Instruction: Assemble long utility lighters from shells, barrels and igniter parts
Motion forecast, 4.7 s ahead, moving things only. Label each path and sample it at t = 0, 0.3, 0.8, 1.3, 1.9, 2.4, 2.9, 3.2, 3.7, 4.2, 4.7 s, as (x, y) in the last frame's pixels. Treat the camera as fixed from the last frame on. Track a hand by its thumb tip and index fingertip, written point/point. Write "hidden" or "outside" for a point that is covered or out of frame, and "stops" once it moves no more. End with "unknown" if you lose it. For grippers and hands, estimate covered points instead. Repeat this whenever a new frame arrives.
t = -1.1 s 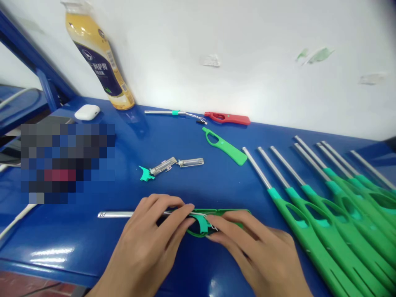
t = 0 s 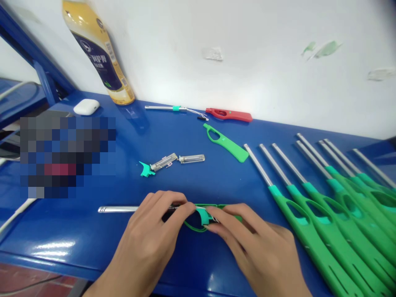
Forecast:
dark-handled screwdriver: hidden hidden hidden (251, 245) (259, 247) (261, 250) (264, 246) (263, 243) hidden hidden hidden
left hand: (176, 208)/(195, 206) (179, 211)/(195, 209) (193, 216)/(198, 212) (198, 221)/(201, 212) (198, 222)/(199, 212) (200, 222)/(200, 210) (202, 226)/(201, 212) (202, 227)/(203, 215) (198, 225)/(204, 215) (198, 227)/(204, 221) (198, 230)/(202, 223)
right hand: (216, 223)/(209, 212) (227, 224)/(218, 217) (228, 221)/(218, 221) (223, 219)/(221, 219) (231, 218)/(222, 219) (231, 219)/(224, 224) (229, 219)/(218, 222) (233, 223)/(222, 228) (233, 224)/(220, 216) (230, 212)/(214, 209) (217, 206)/(213, 208)

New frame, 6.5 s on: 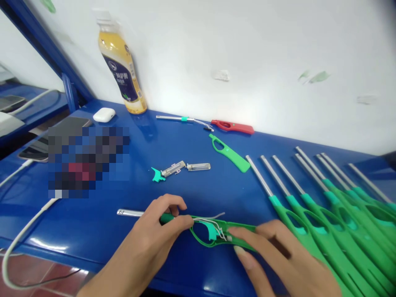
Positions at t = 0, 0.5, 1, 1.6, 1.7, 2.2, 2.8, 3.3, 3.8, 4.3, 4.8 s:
clear plastic gas tank: (199, 167) (199, 167) (199, 167) (199, 167) (199, 167) (197, 168) (240, 193) (236, 194) stops
clear plastic gas tank: (173, 169) (173, 169) (173, 169) (173, 169) (173, 169) (173, 169) (175, 167) (178, 162) (180, 162) (179, 163) (182, 161)
left hand: (178, 216)/(192, 223) (183, 217)/(191, 225) (192, 242)/(192, 194) (165, 176)/(167, 158) (163, 175)/(167, 165) (200, 198)/(205, 201) (171, 170)/(176, 163) (173, 165)/(176, 167) (178, 166)/(179, 170) stops

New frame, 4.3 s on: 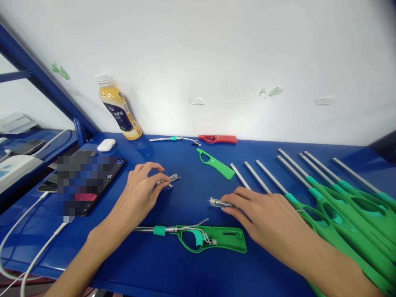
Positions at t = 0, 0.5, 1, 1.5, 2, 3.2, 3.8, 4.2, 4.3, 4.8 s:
green lighter body with metal barrel: (192, 236) (192, 236) (192, 236) (192, 236) (192, 236) (192, 236) (192, 236) (207, 237) (205, 237) (204, 240)
clear plastic gas tank: (221, 203) (221, 204) (226, 197) (226, 188) (222, 191) (219, 199) (234, 189) (229, 247) (232, 243) (223, 238)
dark-handled screwdriver: hidden hidden hidden hidden hidden hidden (271, 212) (273, 277) (273, 274) (259, 262)
left hand: (167, 181)/(170, 183) (169, 180)/(171, 186) (201, 180)/(200, 185) (211, 174)/(212, 180) (207, 182)/(214, 187) (193, 195)/(181, 214) (204, 201)/(201, 207) (203, 220)/(202, 230) (202, 219)/(204, 231) (194, 227)/(209, 233)
right hand: (227, 207)/(222, 203) (225, 205)/(223, 203) (228, 200)/(223, 196) (234, 198)/(221, 183) (230, 202)/(218, 186) (231, 214)/(213, 192) (245, 196)/(231, 190) (240, 246)/(227, 234) (240, 245)/(228, 234) (234, 239)/(225, 230)

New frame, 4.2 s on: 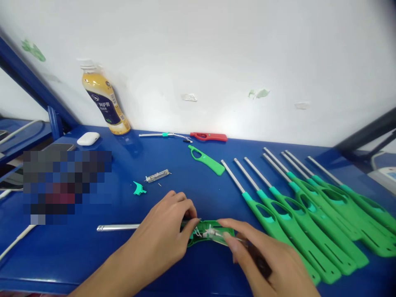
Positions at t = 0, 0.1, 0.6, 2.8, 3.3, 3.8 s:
clear plastic gas tank: (219, 237) (222, 233) (215, 231) hidden hidden (213, 230)
dark-handled screwdriver: (260, 261) (260, 258) (247, 249) hidden hidden hidden
left hand: (194, 215)/(193, 225) (193, 213)/(194, 225) (184, 222)/(199, 226) (189, 231)/(201, 229) stops

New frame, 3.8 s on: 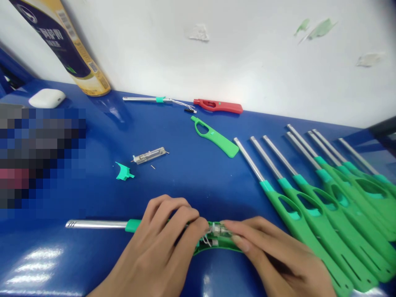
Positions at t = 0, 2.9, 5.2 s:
green lighter body with metal barrel: (202, 238) (188, 235) (193, 246)
green lighter half-shell cover: (217, 138) (217, 138) (208, 141)
clear plastic gas tank: (225, 231) (229, 234) (233, 246)
right hand: (235, 236)/(222, 226) (242, 238)/(231, 221) (207, 162)/(208, 147)

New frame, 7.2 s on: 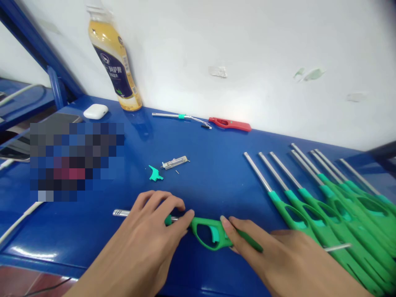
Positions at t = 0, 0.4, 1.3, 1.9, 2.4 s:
green lighter body with metal barrel: (204, 231) (207, 230) (222, 263) (224, 254) (221, 246)
green lighter half-shell cover: (224, 233) (229, 232) (253, 275) (256, 267) (244, 251)
dark-handled screwdriver: (335, 247) (342, 259) outside hidden hidden
left hand: (174, 220)/(196, 211) (177, 220)/(181, 223) (168, 248)/(204, 232) (173, 237)/(206, 228) (201, 245)/(214, 235)
right hand: (260, 248)/(223, 224) (241, 237)/(228, 215) (273, 283)/(244, 238) (253, 277)/(244, 258) (249, 269)/(250, 265)

